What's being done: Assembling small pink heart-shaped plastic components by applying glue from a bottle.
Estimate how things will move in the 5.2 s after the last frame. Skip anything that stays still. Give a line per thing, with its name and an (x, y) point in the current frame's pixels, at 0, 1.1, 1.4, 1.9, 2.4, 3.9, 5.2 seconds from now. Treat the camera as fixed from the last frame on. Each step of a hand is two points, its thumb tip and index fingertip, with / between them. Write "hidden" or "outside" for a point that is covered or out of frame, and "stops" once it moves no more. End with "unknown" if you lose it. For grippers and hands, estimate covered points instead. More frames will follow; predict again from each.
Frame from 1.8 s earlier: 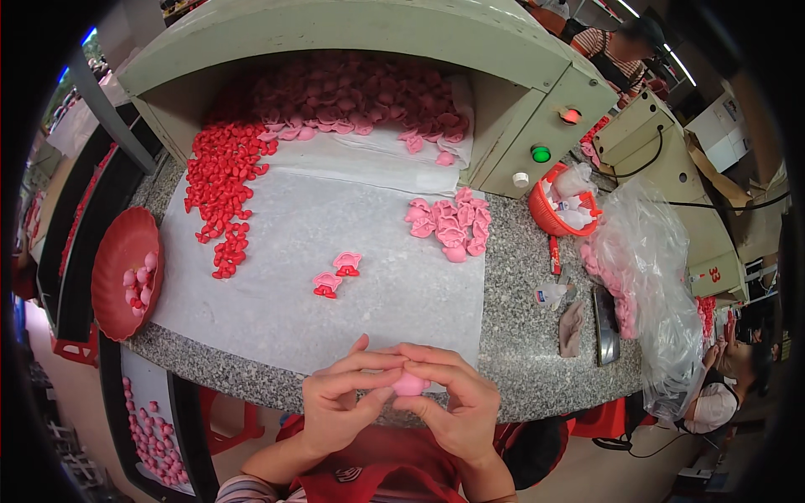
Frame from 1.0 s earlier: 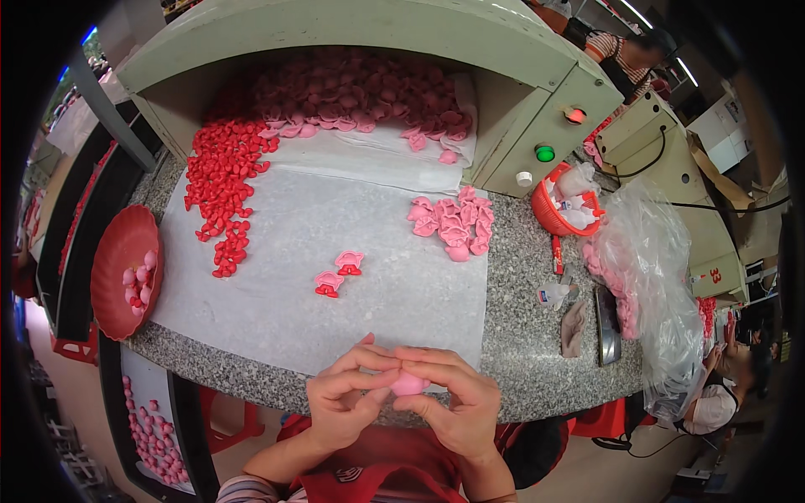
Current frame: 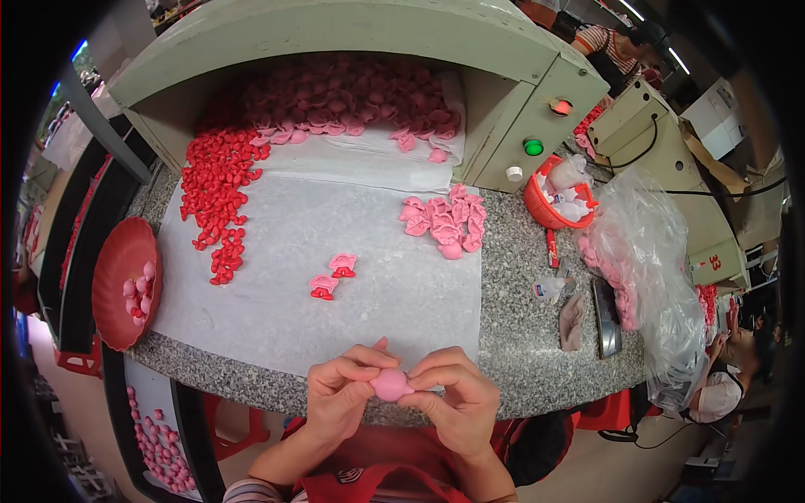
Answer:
assembled pink toy with red feet: (391, 385) (383, 375) (389, 360) (379, 374) (364, 362) (401, 405) (367, 394)
left hand: (367, 389)/(372, 376) (394, 393)/(389, 363) (360, 353)/(398, 344) (370, 390)/(387, 354) (345, 372)/(374, 355) (403, 422)/(406, 392) (366, 418)/(374, 391)
right hand: (399, 399)/(413, 383) (398, 380)/(404, 368) (388, 379)/(415, 358) (389, 390)/(399, 371) (373, 391)/(395, 365) (360, 453)/(365, 361) (377, 408)/(394, 398)

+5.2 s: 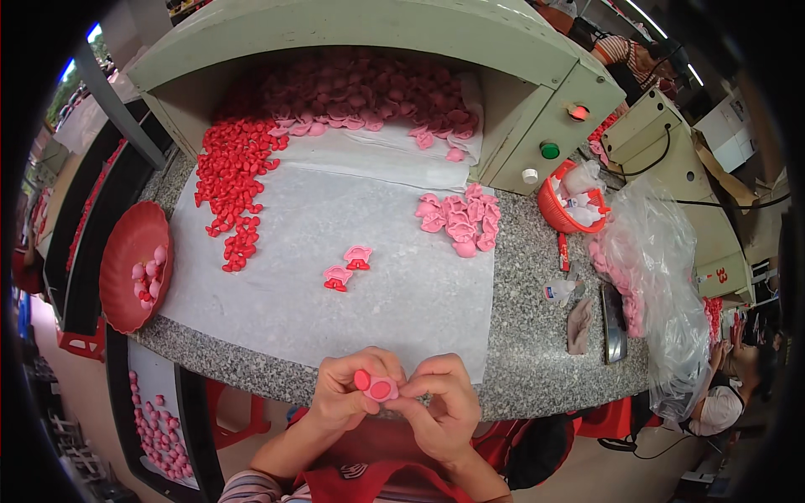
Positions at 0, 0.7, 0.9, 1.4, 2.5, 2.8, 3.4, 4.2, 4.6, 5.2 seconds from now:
assembled pink toy with red feet: (377, 386) (377, 382) (380, 380) (419, 380) (394, 366) (387, 360) (392, 361) (391, 365) (236, 280) (144, 276)
left hand: (376, 410)/(385, 383) (379, 408)/(384, 378) (381, 403)/(388, 370) (435, 391)/(437, 366) (380, 380)/(399, 356) (363, 368)/(389, 346) (380, 379)/(400, 344) (405, 389)/(397, 338) (251, 290)/(235, 266) (332, 244)/(325, 229)
right hand: (387, 400)/(405, 391) (389, 393)/(402, 389) (392, 391)/(405, 386) (436, 377)/(437, 379) (407, 386)/(421, 381) (406, 387)/(420, 379) (403, 389)/(420, 377) (415, 392)/(440, 355) (398, 379)/(416, 327) (410, 370)/(410, 345)

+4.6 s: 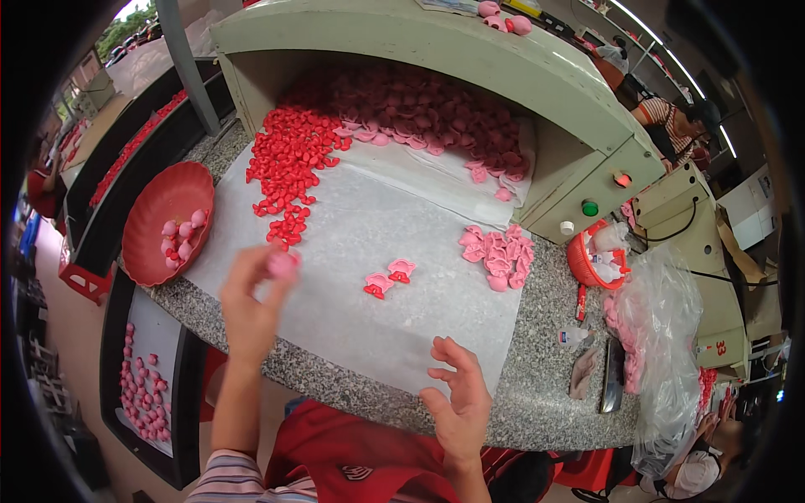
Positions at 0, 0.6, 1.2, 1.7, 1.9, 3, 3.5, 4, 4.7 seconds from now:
assembled pink toy with red feet: (283, 264) (182, 237) stops
pink toy half with red feet: (400, 270) (400, 270) (443, 345) (444, 365) (440, 364) (443, 369) (441, 366) hidden hidden
small glue bottle: (572, 337) (572, 337) (572, 337) (529, 377) (499, 411) (486, 445) (483, 441) (482, 440) (488, 444)
left hand: (292, 277)/(281, 251) (375, 253)/(370, 237) (435, 324)/(443, 327) (423, 361)/(445, 346) (419, 357)/(441, 342) (415, 365)/(439, 345) (414, 362)/(435, 344) unknown
right hand: (419, 389)/(445, 343) (427, 384)/(432, 360) (567, 341)/(585, 339) (520, 377)/(531, 364) (478, 411)/(498, 388) (455, 433)/(478, 418) (450, 429)/(471, 416) (449, 429)/(471, 415) (453, 430)/(477, 418)

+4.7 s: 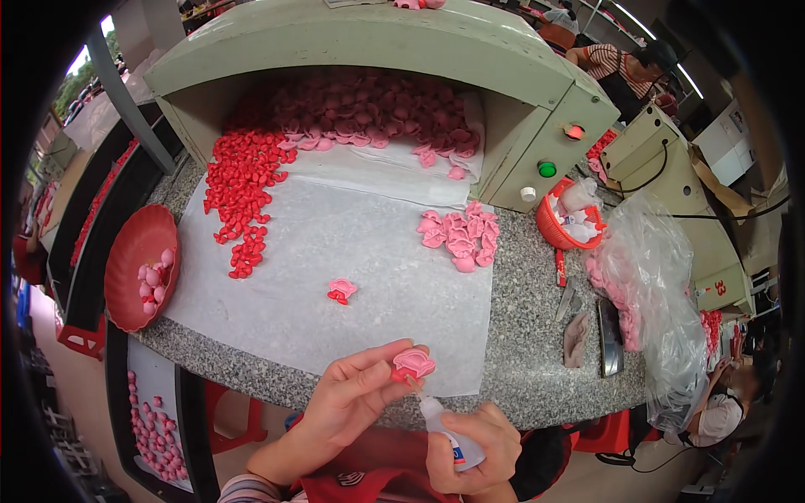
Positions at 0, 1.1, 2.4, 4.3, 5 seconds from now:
pink toy half with red feet: hidden (408, 365) (390, 360) hidden hidden
right hand: (432, 425)/(450, 412) (436, 419)/(456, 406) (452, 420)/(465, 407) (433, 423)/(450, 408) (433, 426)/(448, 411)

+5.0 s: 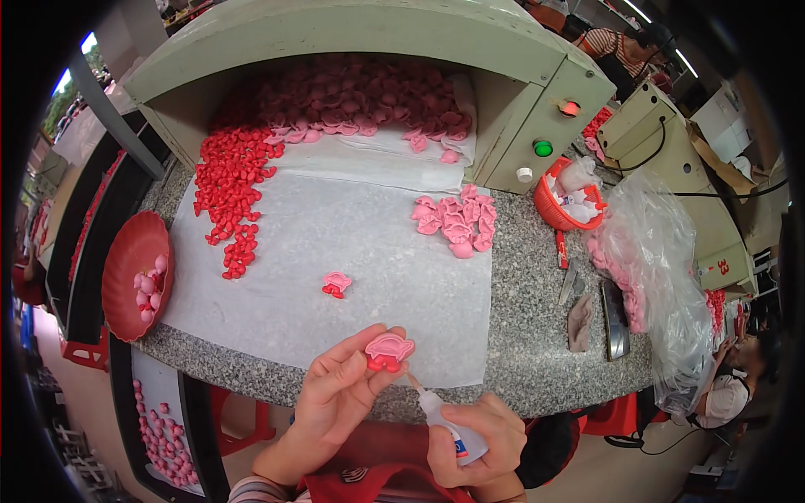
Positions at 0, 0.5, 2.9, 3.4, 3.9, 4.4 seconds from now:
small glue bottle: (455, 431) (453, 440) (442, 437) (442, 437) (441, 440) (537, 316)
right hand: (435, 421)/(450, 406) (433, 428)/(448, 413) (420, 427)/(435, 410) (421, 428)/(434, 411) (420, 428)/(432, 411) (525, 323)/(539, 306)

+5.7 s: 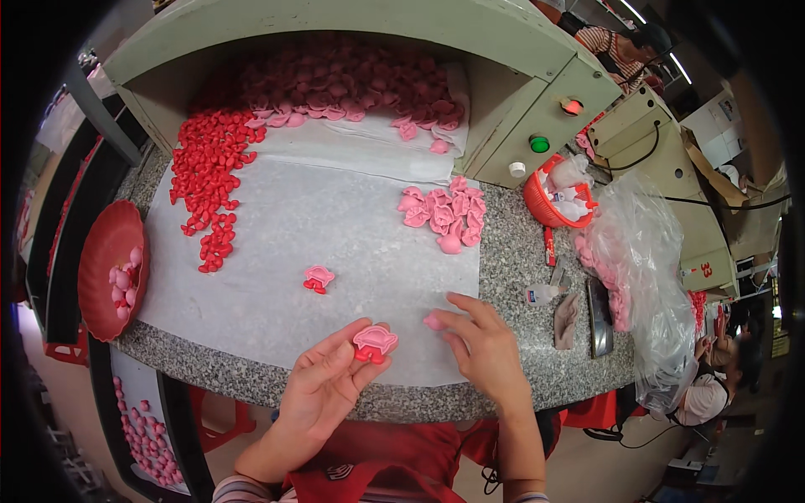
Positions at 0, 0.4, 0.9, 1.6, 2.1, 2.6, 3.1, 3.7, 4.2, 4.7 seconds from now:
pink toy half with red feet: (374, 342) (393, 353) (403, 361) (407, 372) (407, 373) (403, 376) (401, 378) (399, 390) (396, 389) (391, 388)
pink plastic half shell: (434, 322) (451, 327) (414, 378) (416, 379) (415, 379) (411, 382) (409, 383) (409, 394) (405, 395) (400, 394)
left hand: (347, 346)/(368, 323) (361, 353)/(384, 332) (378, 372)/(390, 342) (391, 391)/(401, 362) (394, 395)/(406, 368) (394, 397)/(405, 372) (391, 395)/(400, 371) (391, 402)/(378, 335) (387, 403)/(376, 325) (387, 399)/(378, 326)
right hand: (445, 327)/(445, 317) (454, 339)/(458, 318) (407, 392)/(428, 364) (406, 393)/(429, 372) (404, 389)/(424, 378) (400, 391)/(420, 383) (405, 404)/(427, 378) (404, 414)/(405, 376) (401, 409)/(401, 377) (396, 403)/(399, 378)

